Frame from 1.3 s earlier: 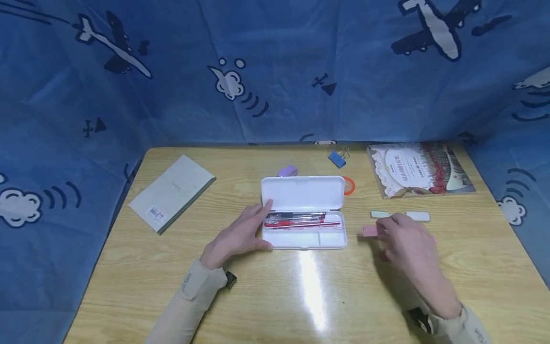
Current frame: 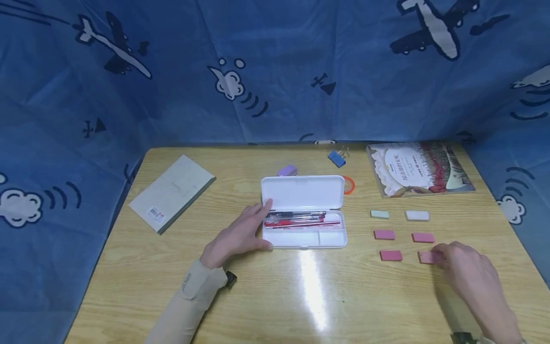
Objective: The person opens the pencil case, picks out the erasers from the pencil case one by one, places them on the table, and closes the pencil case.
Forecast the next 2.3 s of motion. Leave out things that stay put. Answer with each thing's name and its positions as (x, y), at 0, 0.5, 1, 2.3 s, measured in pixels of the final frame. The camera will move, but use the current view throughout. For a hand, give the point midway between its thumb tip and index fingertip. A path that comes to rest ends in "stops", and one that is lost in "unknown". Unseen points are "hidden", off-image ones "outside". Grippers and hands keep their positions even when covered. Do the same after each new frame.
left hand: (273, 219) (273, 219) (273, 219) (260, 219)
right hand: (428, 251) (383, 212) (338, 180) (342, 212)

